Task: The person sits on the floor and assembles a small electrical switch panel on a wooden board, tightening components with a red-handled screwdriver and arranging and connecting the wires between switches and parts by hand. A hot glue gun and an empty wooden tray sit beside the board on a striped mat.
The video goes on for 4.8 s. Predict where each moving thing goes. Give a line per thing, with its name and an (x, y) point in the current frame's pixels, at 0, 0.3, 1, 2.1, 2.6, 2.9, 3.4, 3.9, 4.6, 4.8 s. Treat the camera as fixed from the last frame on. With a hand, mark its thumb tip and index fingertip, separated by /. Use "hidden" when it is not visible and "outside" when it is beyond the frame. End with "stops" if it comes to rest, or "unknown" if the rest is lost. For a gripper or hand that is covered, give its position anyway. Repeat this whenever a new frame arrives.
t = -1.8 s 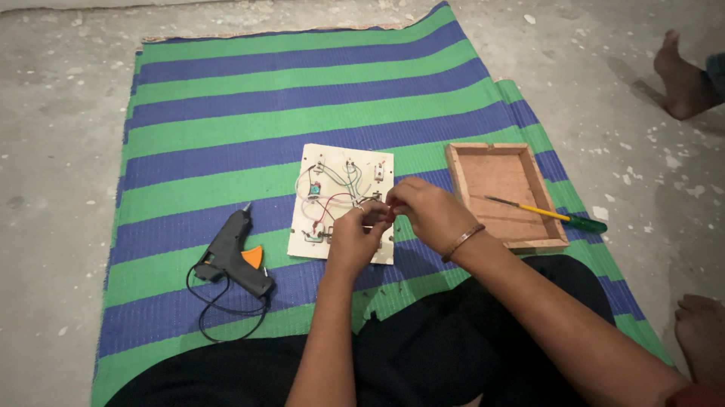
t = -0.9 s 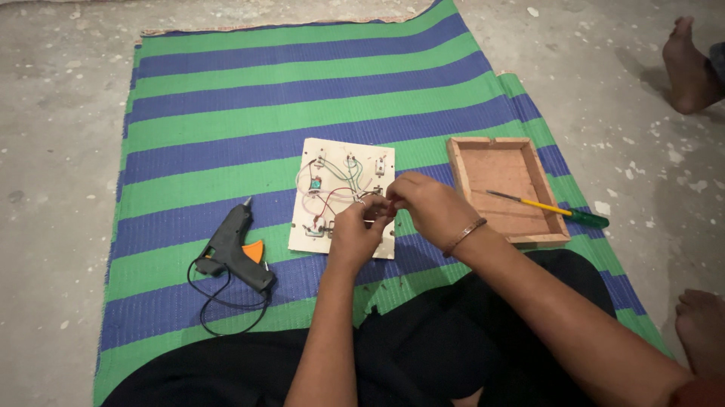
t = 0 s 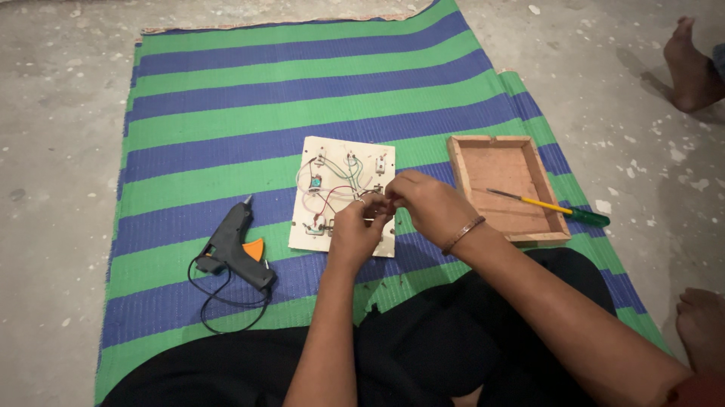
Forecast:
red-handled screwdriver: (391, 206) (392, 207) (391, 207) (391, 206) (390, 206) (390, 199) (394, 190) stops
right hand: (395, 199)/(393, 193) (398, 200)/(393, 193) (397, 200)/(393, 196) (398, 200)/(393, 195) (396, 199)/(392, 195) (391, 202)/(392, 191) (392, 196)/(393, 184) (385, 196)/(407, 188) (385, 194)/(397, 181) (393, 193)/(390, 177)

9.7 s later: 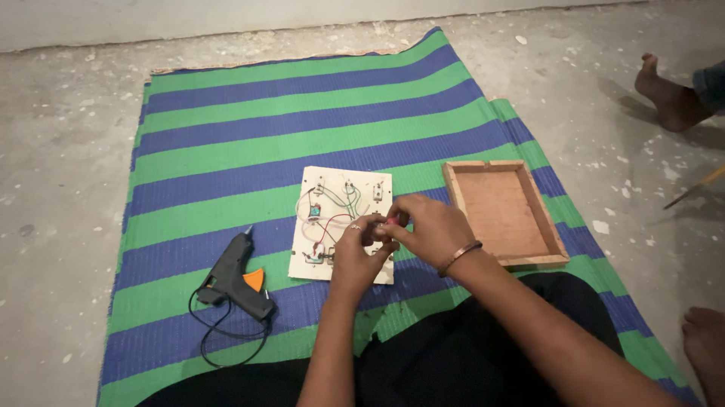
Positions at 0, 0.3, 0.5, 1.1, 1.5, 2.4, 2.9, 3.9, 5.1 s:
red-handled screwdriver: (392, 220) (392, 219) (390, 222) (392, 222) (396, 218) (394, 225) (389, 227) (394, 237) (387, 238)
left hand: (396, 243)/(385, 219) (392, 243)/(386, 218) (393, 244)/(384, 219) (395, 242)/(385, 219) (397, 242)/(387, 230) (395, 247)/(390, 230) (397, 243)/(389, 234) (366, 272)/(372, 254) (388, 269)/(382, 247)
right hand: (383, 228)/(395, 220) (384, 230)/(386, 208) (383, 232)/(393, 221) (384, 229)/(390, 221) (381, 224)/(400, 222) (390, 230)/(398, 224) (393, 230)/(393, 225) (402, 229)/(400, 221) (401, 234)/(391, 236)

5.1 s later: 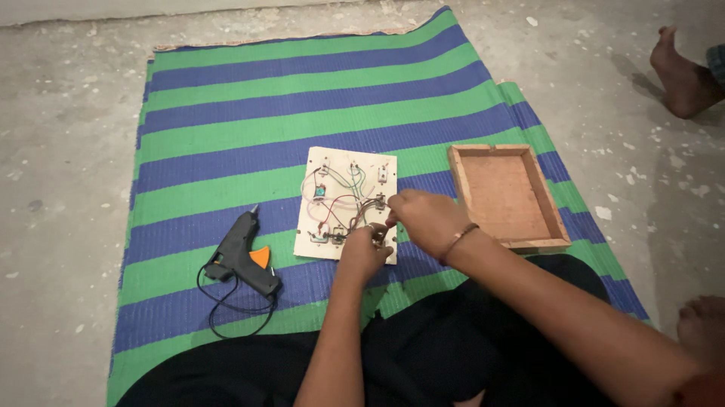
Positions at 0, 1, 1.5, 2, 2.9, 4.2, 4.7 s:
red-handled screwdriver: (392, 219) (391, 227) (381, 232) (406, 227) (410, 240) (397, 233) (397, 234)
left hand: (391, 250)/(385, 228) (388, 242)/(386, 233) (379, 241)/(382, 234) (374, 241)/(378, 238) (380, 248)/(381, 245) stops
right hand: (405, 216)/(396, 217) (407, 220)/(406, 213) (391, 223)/(390, 213) (408, 230)/(418, 222) (435, 249)/(421, 236) (407, 229)/(416, 231) (401, 233)/(417, 225)

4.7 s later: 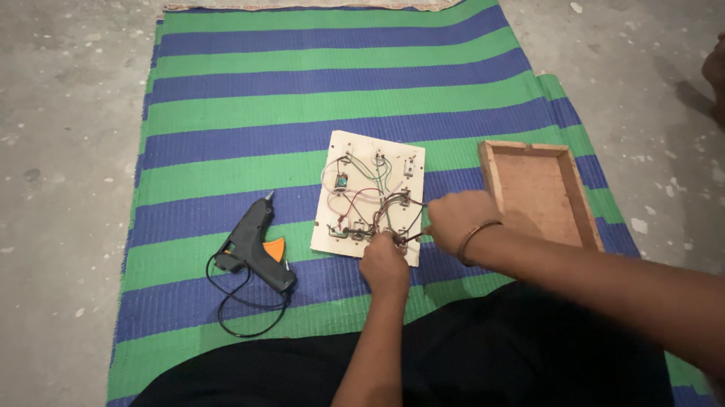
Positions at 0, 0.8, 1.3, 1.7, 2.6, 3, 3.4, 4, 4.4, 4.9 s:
red-handled screwdriver: (423, 234) (426, 233) (418, 233) (438, 237) (453, 196) (456, 216) (451, 218) (437, 226) (435, 230) (435, 231)
left hand: (397, 246)/(397, 244) (396, 245)/(397, 245) (399, 245)/(397, 245) (398, 247)/(398, 245) (359, 212)/(351, 213) (381, 218)/(375, 210) (379, 223)/(374, 217) (381, 238)/(374, 234) stops
right hand: (427, 233)/(445, 227) (428, 232)/(449, 227) (436, 215)/(440, 215) (439, 239)/(464, 247) (458, 197)/(454, 196) (461, 204)/(459, 210) (455, 210)/(453, 212) (437, 220)/(435, 223) (431, 227)/(434, 227) (430, 227)/(436, 226)

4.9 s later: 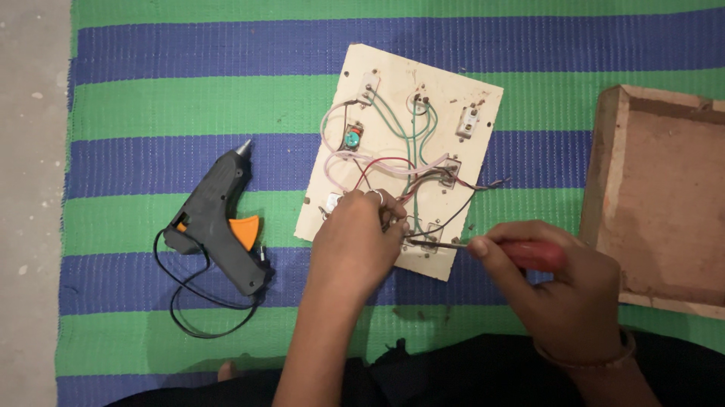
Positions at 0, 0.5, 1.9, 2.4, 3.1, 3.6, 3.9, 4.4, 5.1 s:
red-handled screwdriver: (487, 250) (474, 270) (462, 220) (467, 235) (463, 235) (462, 230) (462, 227) (473, 218) (485, 244)
cream switch panel with wires: (401, 162) (402, 161) (408, 150) (411, 150) (411, 149) (413, 146) (412, 146) (413, 145) (418, 142)
left hand: (404, 228)/(395, 219) (401, 229)/(399, 219) (402, 229)/(399, 216) (419, 284)/(402, 276) (437, 291)/(418, 245) (439, 292)/(422, 230) (443, 305)/(422, 225) (439, 300)/(416, 223) (455, 296)/(420, 225)
right hand: (480, 244)/(491, 238) (460, 266)/(471, 256) (468, 226)/(496, 227) (464, 240)/(496, 239) (497, 242)/(490, 233) (479, 235)/(506, 228) (490, 226)/(522, 222) (476, 221)/(549, 232) (484, 262)/(529, 262)

